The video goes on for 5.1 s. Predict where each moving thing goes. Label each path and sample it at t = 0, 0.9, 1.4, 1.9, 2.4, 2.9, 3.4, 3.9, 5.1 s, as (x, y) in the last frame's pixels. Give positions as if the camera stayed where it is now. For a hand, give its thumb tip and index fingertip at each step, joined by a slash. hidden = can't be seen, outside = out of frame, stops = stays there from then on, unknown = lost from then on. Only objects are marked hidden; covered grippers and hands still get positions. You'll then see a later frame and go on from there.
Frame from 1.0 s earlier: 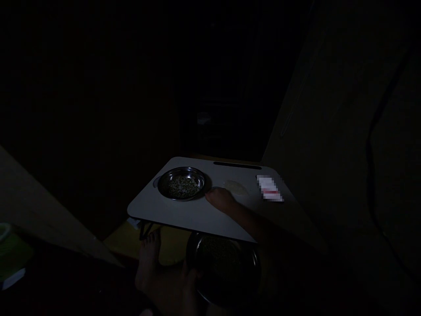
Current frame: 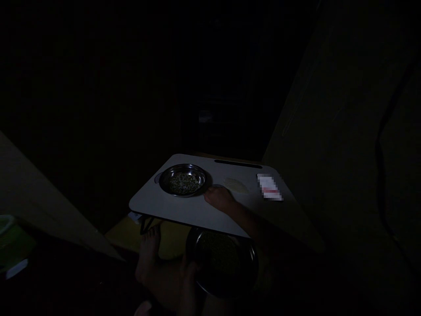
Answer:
left hand: (188, 250)/(170, 227) (188, 250)/(167, 230) (179, 246)/(172, 228) (190, 252)/(173, 231) (194, 252)/(176, 233) (194, 255)/(177, 233) (193, 253)/(176, 234) stops
right hand: (207, 196)/(209, 197) (212, 200)/(214, 201) (219, 201)/(209, 190) (222, 192)/(216, 186) (221, 193)/(214, 187) (224, 199)/(211, 187) (220, 194)/(214, 182) (220, 191)/(216, 183) (215, 192)/(220, 185)

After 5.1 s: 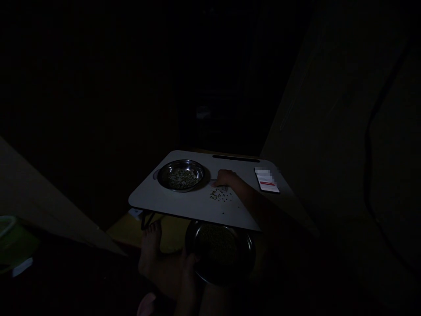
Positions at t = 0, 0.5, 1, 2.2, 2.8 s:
clear plastic semicircular scraper: (216, 183) (217, 181) (219, 179) (228, 174) (240, 173)
right hand: (213, 187)/(218, 180) (213, 186)/(217, 177) (217, 174)/(217, 171) (229, 169)/(229, 172) (245, 168)/(243, 169)

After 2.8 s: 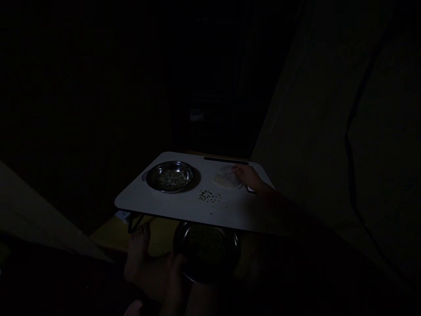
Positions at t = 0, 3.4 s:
clear plastic semicircular scraper: (228, 175) (230, 195)
right hand: (233, 170)/(231, 171) (233, 194)/(230, 188)

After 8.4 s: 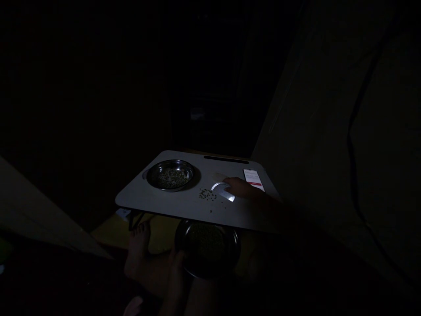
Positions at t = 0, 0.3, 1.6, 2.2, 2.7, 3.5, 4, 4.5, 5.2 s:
clear plastic semicircular scraper: (223, 191) (221, 185) (232, 184) (223, 181) (224, 177) (231, 189) (224, 192) (222, 189) (221, 194)
right hand: (226, 189)/(222, 184) (224, 185)/(220, 179) (238, 185)/(232, 180) (225, 181)/(222, 176) (229, 175)/(227, 170) (236, 189)/(231, 183) (229, 192)/(224, 186) (227, 191)/(222, 184) (226, 194)/(220, 187)

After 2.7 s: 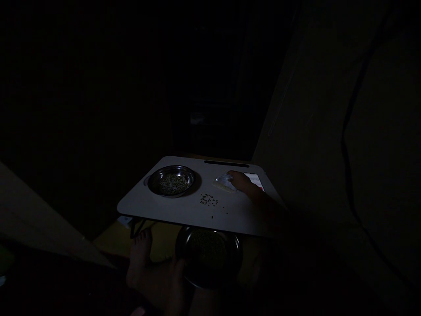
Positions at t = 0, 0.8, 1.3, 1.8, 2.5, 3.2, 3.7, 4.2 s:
clear plastic semicircular scraper: (225, 182) (232, 194) (225, 197) (223, 194) (222, 199) (222, 204) (234, 204) (226, 214)
left hand: (150, 237)/(153, 231) (187, 251)/(181, 239) (162, 238)/(159, 233) unknown
right hand: (229, 180)/(227, 174) (236, 194)/(232, 188) (230, 197)/(224, 191) (228, 196)/(223, 189) (227, 199)/(220, 192) (226, 203)/(220, 197) (241, 206)/(235, 198) (231, 214)/(226, 203)

